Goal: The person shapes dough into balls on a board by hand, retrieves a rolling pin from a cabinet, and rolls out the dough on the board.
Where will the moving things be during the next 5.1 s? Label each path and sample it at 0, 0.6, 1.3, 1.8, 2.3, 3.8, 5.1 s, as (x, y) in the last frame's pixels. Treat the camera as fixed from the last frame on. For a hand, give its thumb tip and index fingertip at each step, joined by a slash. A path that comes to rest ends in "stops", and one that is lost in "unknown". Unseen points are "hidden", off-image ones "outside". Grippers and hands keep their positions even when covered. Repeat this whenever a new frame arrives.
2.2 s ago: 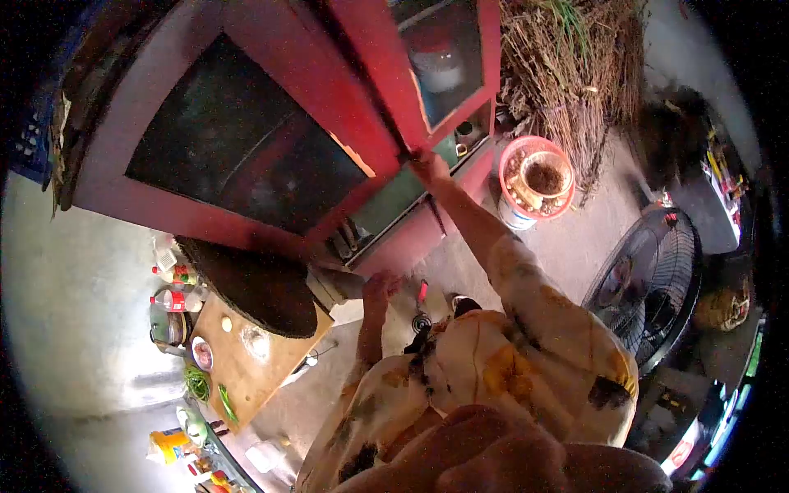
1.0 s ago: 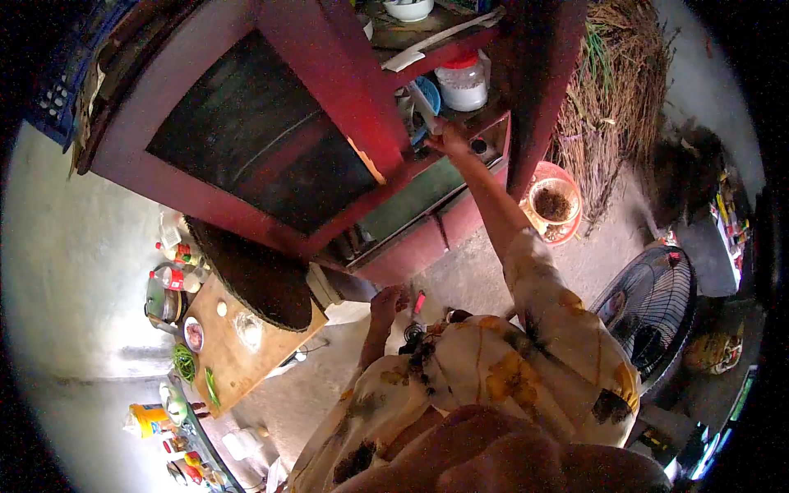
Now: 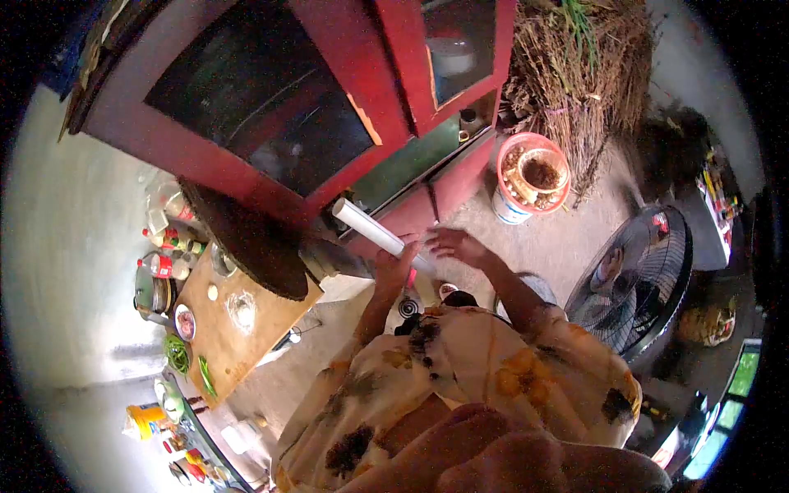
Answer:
red cabinet door with glass pane: (460, 47) (461, 30) (481, 33) (481, 33) (481, 33) hidden hidden
white rolling pin: (382, 237) (383, 274) (377, 327) (260, 391) (256, 399) (252, 314) (259, 312)
left hand: (415, 244)/(414, 239) (402, 281)/(395, 273) (381, 338)/(371, 331) (270, 392)/(274, 387) (229, 398)/(234, 400) (238, 349)/(226, 341) (230, 366)/(228, 359)
right hand: (446, 237)/(430, 230) (423, 133)/(425, 133) (429, 249)/(423, 254) (290, 402)/(285, 391) (265, 404)/(276, 399) (256, 324)/(265, 333) (263, 319)/(273, 329)

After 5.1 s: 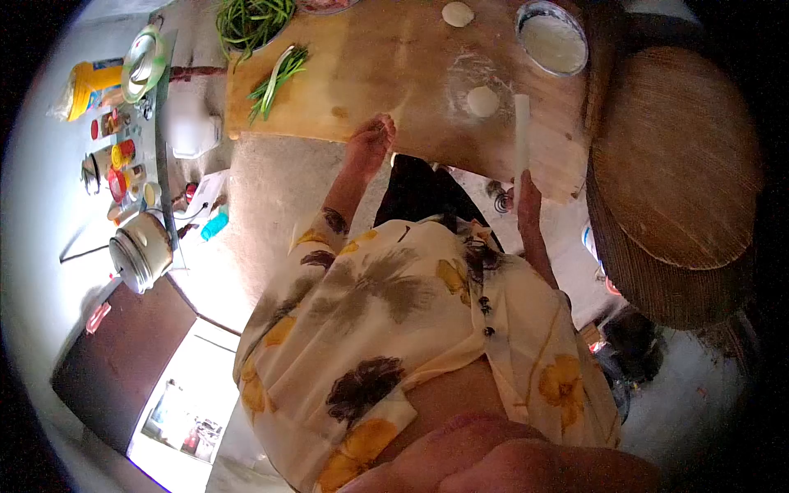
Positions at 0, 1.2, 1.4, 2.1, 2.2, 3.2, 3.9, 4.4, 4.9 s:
white rolling pin: (521, 148) (534, 148) (533, 145) (541, 143) (542, 144) (541, 136) (538, 162) (521, 123) (478, 92)
left hand: (378, 130)/(384, 118) (361, 143)/(353, 130) (430, 107)/(422, 85) (377, 122)/(377, 116) (457, 106)/(457, 98) (356, 108)/(355, 102) (496, 112)/(506, 94) (482, 103)/(494, 83) (458, 71)/(460, 46)
right hand: (525, 171)/(511, 183) (539, 170)/(524, 179) (537, 167)/(523, 177) (544, 167)/(529, 176) (544, 169)/(531, 177) (540, 159)/(525, 169) (532, 188)/(520, 194) (525, 162)/(516, 166) (493, 121)/(504, 105)

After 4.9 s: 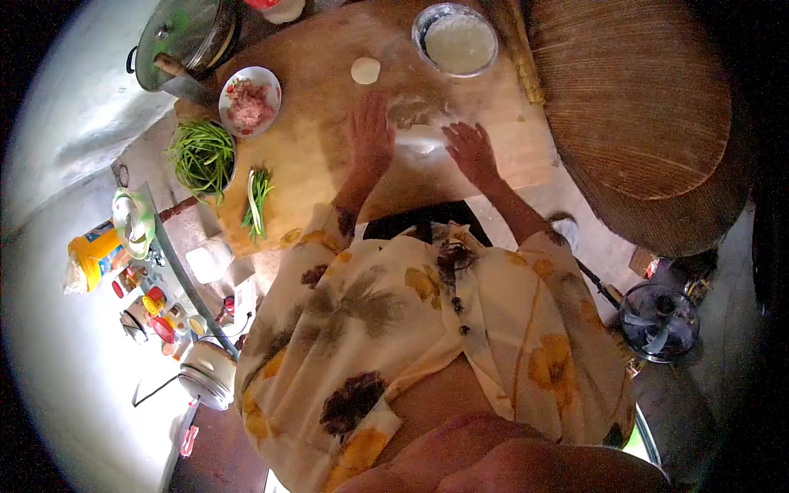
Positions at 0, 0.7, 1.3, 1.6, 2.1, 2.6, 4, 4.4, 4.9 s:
white rolling pin: (420, 136) (419, 116) (420, 140) (416, 125) (419, 149) (416, 124) (408, 149) (413, 145) (416, 146)
piece of dough: (420, 143) (420, 130) (419, 138) (418, 132) (419, 145) (417, 124) (413, 149) (416, 146) (418, 144)
left hand: (393, 127)/(383, 104) (396, 88)/(376, 63) (396, 138)/(380, 116) (393, 108)/(375, 85) (397, 146)/(379, 124) (394, 102)/(377, 78) (412, 130)/(401, 120) (408, 114)/(400, 90) (403, 113)/(394, 91)
right hand: (447, 152)/(448, 132) (442, 97)/(445, 77) (443, 135)/(445, 115) (439, 108)/(444, 89) (443, 144)/(447, 124) (438, 108)/(445, 90) (437, 134)/(443, 131) (446, 130)/(449, 123) (450, 127)/(455, 121)

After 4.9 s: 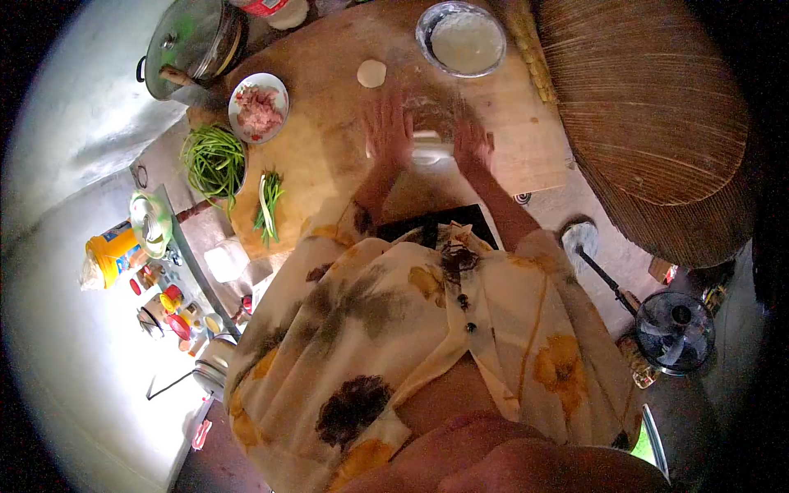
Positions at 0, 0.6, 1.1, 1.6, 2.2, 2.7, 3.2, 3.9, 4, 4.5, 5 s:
white rolling pin: (424, 150) (432, 130) (410, 166) (407, 142) (408, 151) (409, 166) (402, 142) (424, 172) (420, 163) (413, 144) (414, 143)
piece of dough: (427, 148) (421, 136) (411, 156) (405, 149) (405, 147) (404, 155) (399, 143) (414, 144) stops
left hand: (409, 117)/(400, 94) (430, 111)/(426, 103) (403, 146)/(396, 131) (392, 106)/(387, 86) (381, 134)/(374, 112) (378, 156)/(362, 136) (367, 118)/(358, 100) (399, 141)/(392, 132) (392, 139)/(381, 127) (388, 139)/(373, 118) (392, 138)/(372, 119)
right hand: (459, 130)/(464, 123) (460, 105)/(465, 100) (437, 166)/(440, 156) (442, 110)/(446, 108) (439, 129)/(441, 121) (443, 149)/(442, 141) (429, 113)/(430, 99) (460, 176)/(457, 160) (459, 167)/(454, 151) (436, 138)/(431, 120) (434, 136)/(436, 111)

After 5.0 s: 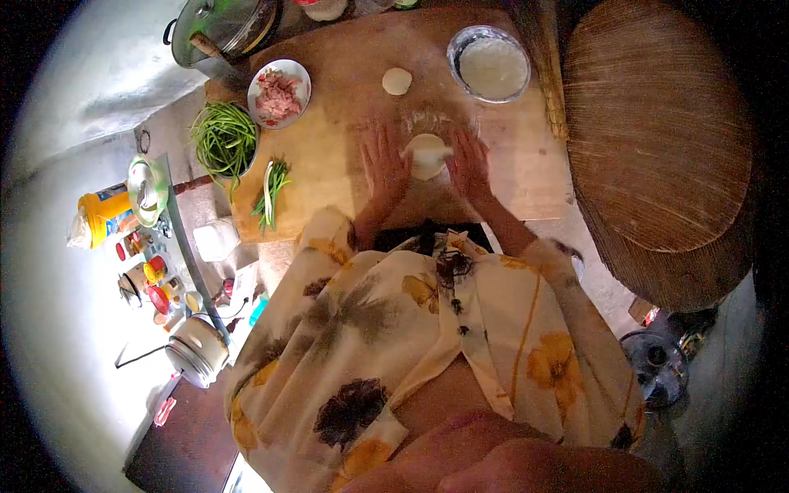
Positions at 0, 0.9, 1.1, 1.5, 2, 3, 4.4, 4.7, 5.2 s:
white rolling pin: (427, 155) (428, 165) (421, 138) (422, 157) (420, 164) (419, 167) (415, 166) (419, 173) (412, 154)
left hand: (407, 148)/(391, 126) (414, 180)/(394, 154) (402, 132)/(383, 107) (412, 146)/(408, 121) (396, 148)/(391, 133) (402, 171)/(384, 146) (421, 142)/(415, 130) (395, 158)/(388, 152) (388, 140)/(373, 117)
right hand: (447, 152)/(453, 128) (452, 171)/(456, 147) (440, 123)/(443, 102) (452, 167)/(453, 147) (458, 177)/(451, 162) (445, 171)/(447, 149) (450, 179)/(448, 161) (454, 184)/(451, 169) (436, 144)/(436, 124)

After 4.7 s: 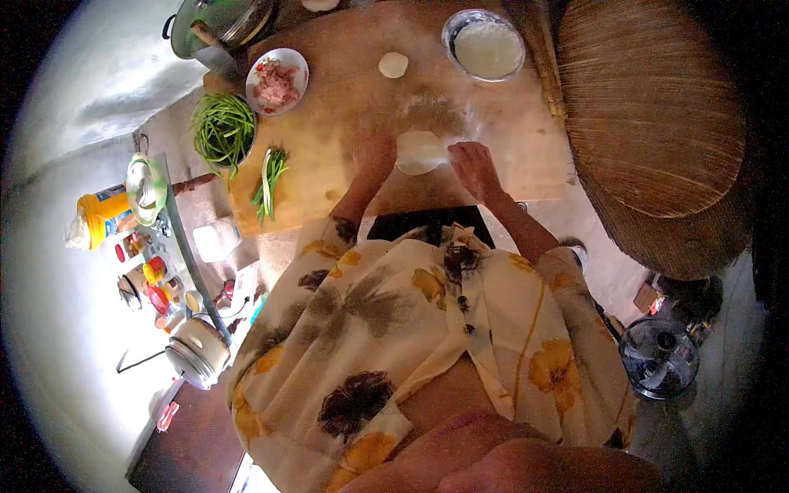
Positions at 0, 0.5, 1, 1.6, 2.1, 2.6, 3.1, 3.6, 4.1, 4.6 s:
white rolling pin: (419, 154) (412, 134) (420, 160) (418, 155) (404, 124) (406, 124) (414, 157) (414, 144) (427, 170) (425, 147)
left hand: (394, 140)/(387, 135) (387, 121)/(371, 99) (404, 167)/(386, 144) (403, 161)/(381, 139) (379, 108)/(361, 90) (388, 116)/(368, 95) (402, 169)/(379, 146) (398, 141)/(378, 119) (424, 128)/(422, 113) (401, 140)/(389, 119)
right hand: (455, 163)/(451, 147) (435, 124)/(434, 105) (446, 165)/(448, 141) (443, 155)/(443, 132) (417, 99)/(419, 76) (424, 106)/(423, 82) (441, 163)/(442, 139) (434, 138)/(438, 115) (459, 178)/(453, 160) (449, 148)/(447, 126)

